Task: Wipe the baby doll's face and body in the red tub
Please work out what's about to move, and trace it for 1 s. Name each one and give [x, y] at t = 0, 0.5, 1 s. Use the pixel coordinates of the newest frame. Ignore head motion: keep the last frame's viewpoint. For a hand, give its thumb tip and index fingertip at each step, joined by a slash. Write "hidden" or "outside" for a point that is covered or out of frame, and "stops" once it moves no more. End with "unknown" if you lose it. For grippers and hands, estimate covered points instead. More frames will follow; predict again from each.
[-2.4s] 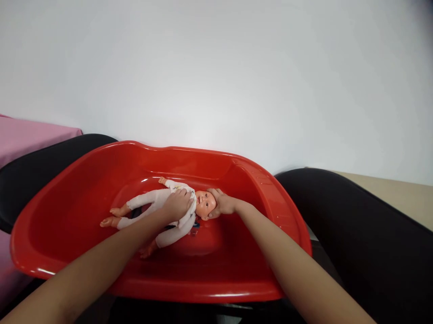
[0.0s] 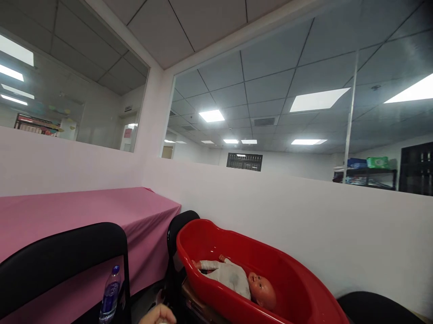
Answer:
white cloth: hidden [172, 298] outside
right hand: [250, 296]/[238, 277] [203, 276]/[200, 277] outside

